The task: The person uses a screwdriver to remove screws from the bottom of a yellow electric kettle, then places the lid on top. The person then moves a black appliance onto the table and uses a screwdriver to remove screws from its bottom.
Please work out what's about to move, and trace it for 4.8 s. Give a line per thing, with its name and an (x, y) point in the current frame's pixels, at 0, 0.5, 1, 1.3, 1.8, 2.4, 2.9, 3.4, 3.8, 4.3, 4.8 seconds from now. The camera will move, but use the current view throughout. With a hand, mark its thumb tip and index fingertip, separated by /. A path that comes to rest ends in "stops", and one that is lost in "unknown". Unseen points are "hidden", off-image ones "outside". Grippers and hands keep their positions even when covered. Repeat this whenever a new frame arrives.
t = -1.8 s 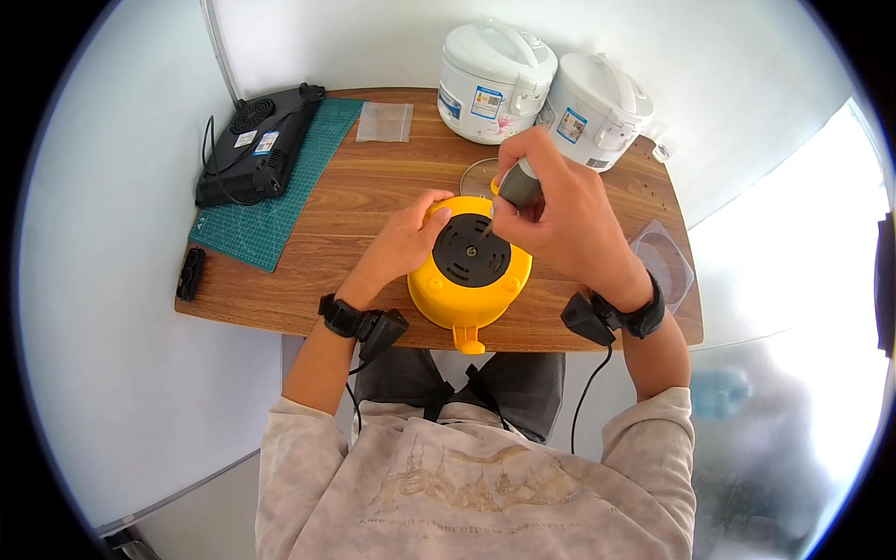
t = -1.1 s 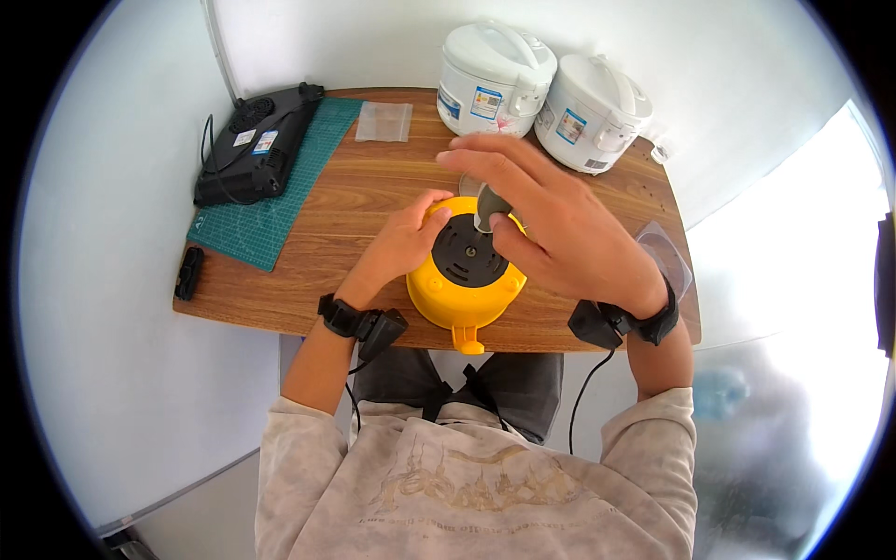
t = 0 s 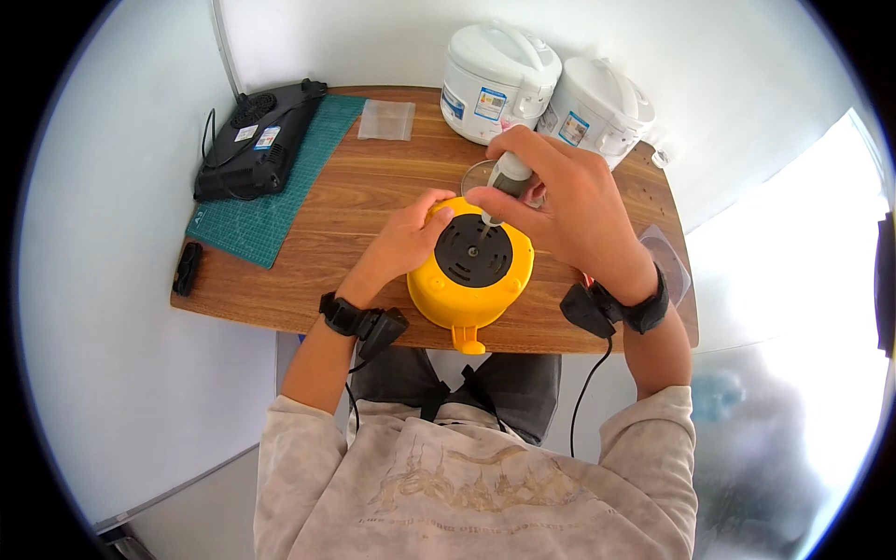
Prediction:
gray and white screwdriver: (501, 193) (523, 203) (523, 201) (530, 198) (518, 196) (500, 188) (503, 194) (504, 196) (500, 191) (496, 195) (502, 190)
right hand: (483, 196)/(494, 153) (515, 191)/(532, 167) (521, 185)/(536, 162) (527, 177)/(543, 159) (502, 190)/(518, 162) (494, 181)/(492, 146) (500, 189)/(513, 160) (490, 195)/(489, 144) (491, 191)/(482, 154) (486, 209)/(470, 149) (495, 190)/(512, 155)

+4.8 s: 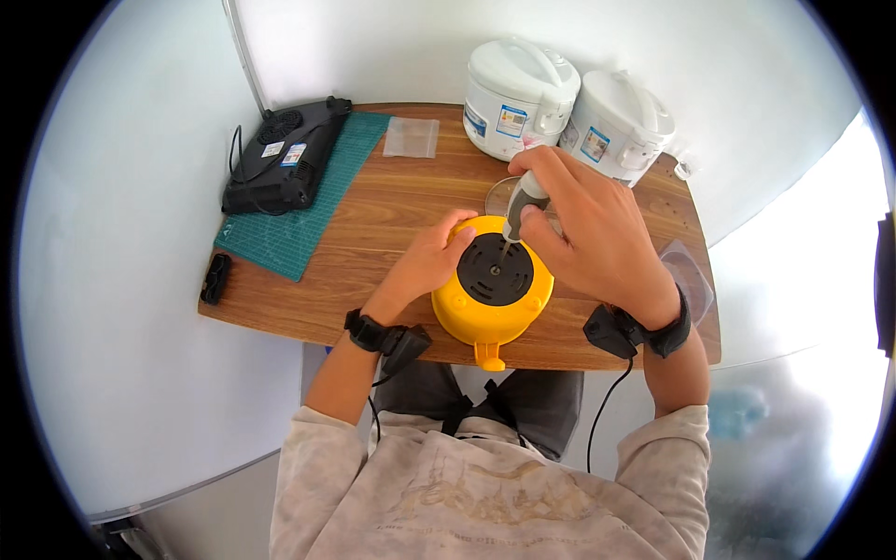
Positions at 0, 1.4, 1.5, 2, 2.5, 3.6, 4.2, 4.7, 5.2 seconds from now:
gray and white screwdriver: (519, 211) (517, 210) (519, 211) (524, 213) (510, 221) (510, 217) (520, 227) (521, 229) (515, 216)
right hand: (513, 212)/(529, 177) (513, 208)/(520, 164) (515, 203)/(525, 164) (518, 200)/(535, 170) (499, 226)/(531, 195) (500, 223)/(502, 195) (497, 236)/(523, 199) (507, 245)/(503, 208) (473, 225)/(498, 198)

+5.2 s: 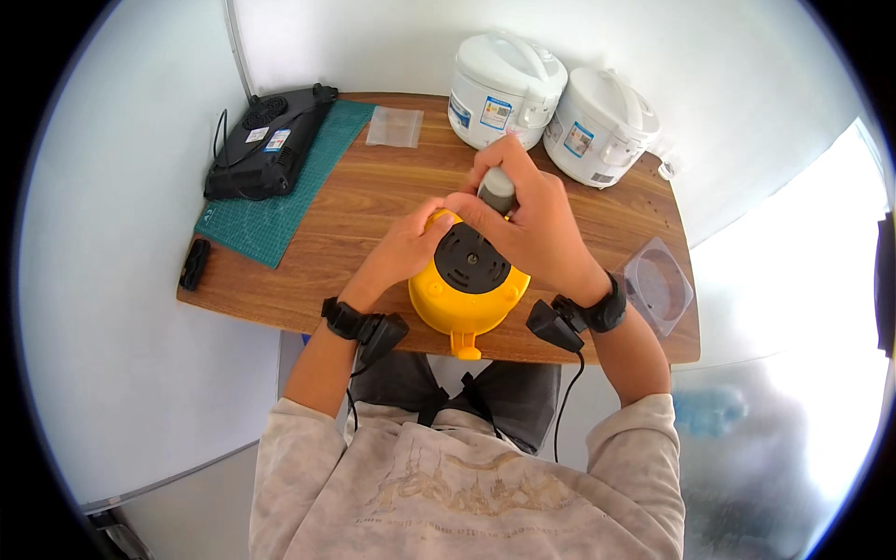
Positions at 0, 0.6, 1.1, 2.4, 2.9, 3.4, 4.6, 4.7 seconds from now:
gray and white screwdriver: (491, 203) (511, 209) (509, 215) (500, 207) (514, 209) (494, 205) (518, 199) (517, 199)
right hand: (449, 211)/(475, 185) (473, 202)/(492, 178) (464, 212)/(488, 184) (464, 218)/(482, 183) (479, 204)/(495, 181) (467, 215)/(476, 173) (493, 210)/(523, 173) (493, 208)/(523, 170)

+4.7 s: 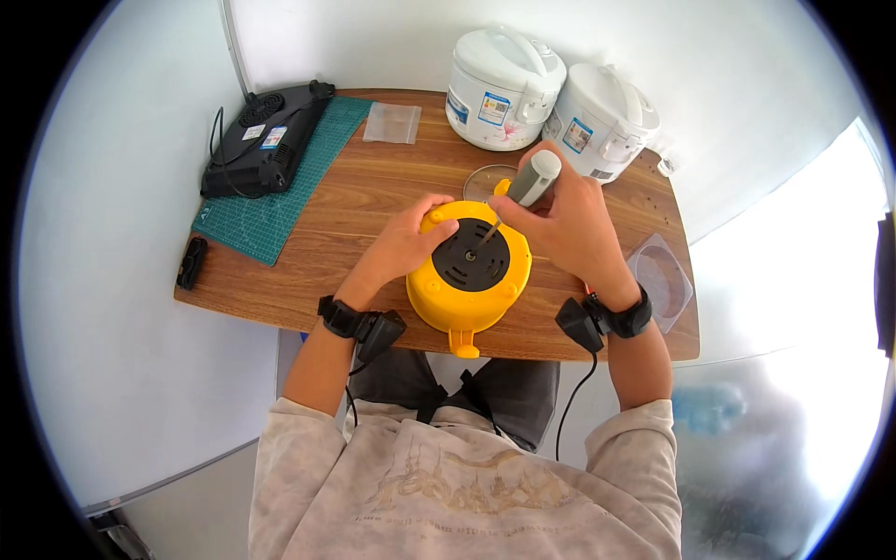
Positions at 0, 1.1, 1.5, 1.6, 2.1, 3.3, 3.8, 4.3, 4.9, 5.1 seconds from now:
gray and white screwdriver: (518, 195) (523, 182) (524, 182) (526, 183) (520, 187) (513, 192) (513, 200) (527, 192) (506, 190) (493, 190)
right hand: (493, 204)/(524, 165) (494, 186)/(533, 144) (496, 183)/(532, 144) (498, 183)/(534, 143) (490, 192)/(534, 136) (484, 197)/(523, 146) (481, 204)/(515, 167) (496, 190)/(528, 155) (482, 193)/(500, 127) (492, 191)/(486, 138)

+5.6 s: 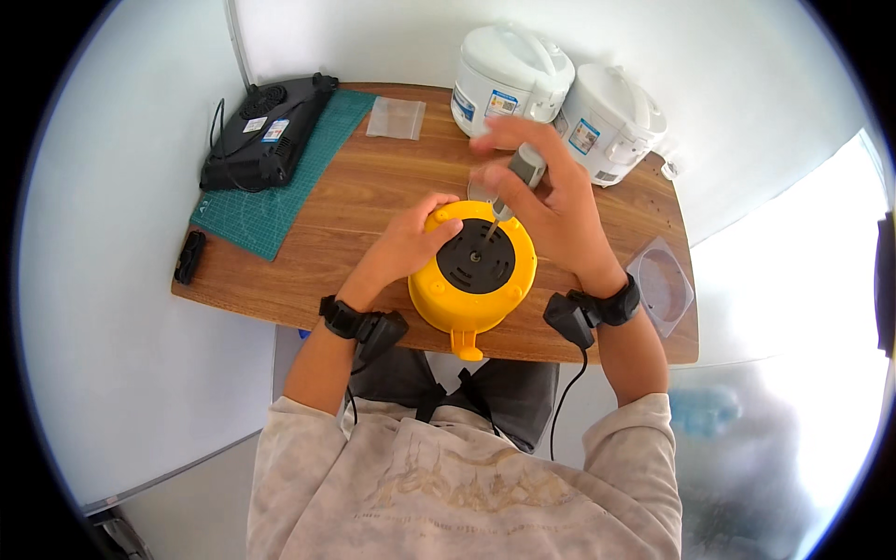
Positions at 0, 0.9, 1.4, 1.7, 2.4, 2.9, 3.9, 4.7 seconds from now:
gray and white screwdriver: (512, 189) (496, 202) (489, 203) (489, 200) (514, 189) (507, 197) (508, 192) (494, 203)
left hand: (457, 222)/(455, 202) (458, 221)/(453, 200) (457, 222)/(452, 200) (458, 222)/(453, 202) (463, 240)/(464, 230) (471, 259)/(469, 250) (452, 240)/(467, 236) (454, 236)/(462, 230)
right hand: (492, 179)/(497, 145) (496, 202)/(479, 153) (490, 205)/(482, 162) (478, 187)/(481, 147) (494, 198)/(511, 140) (486, 208)/(503, 148) (478, 184)/(491, 156) (447, 194)/(463, 177)

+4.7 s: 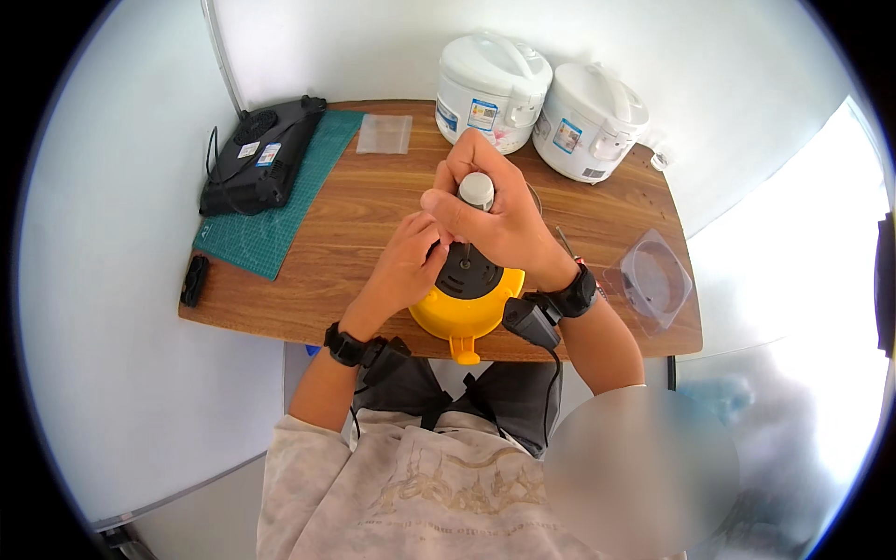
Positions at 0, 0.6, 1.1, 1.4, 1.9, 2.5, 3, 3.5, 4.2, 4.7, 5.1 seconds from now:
gray and white screwdriver: (472, 210) (468, 215) (488, 208) (483, 209) (485, 216) (466, 213) (526, 206) (520, 206) (511, 213) (494, 210) (493, 209)
right hand: (426, 206)/(440, 188) (457, 212)/(446, 199) (461, 181)/(469, 197) (470, 157)/(469, 197) (483, 176)/(464, 185) (446, 223)/(467, 196) (491, 199)/(520, 196) (495, 195)/(518, 195) (480, 211)/(506, 201) (465, 218)/(489, 182) (464, 217)/(490, 175)

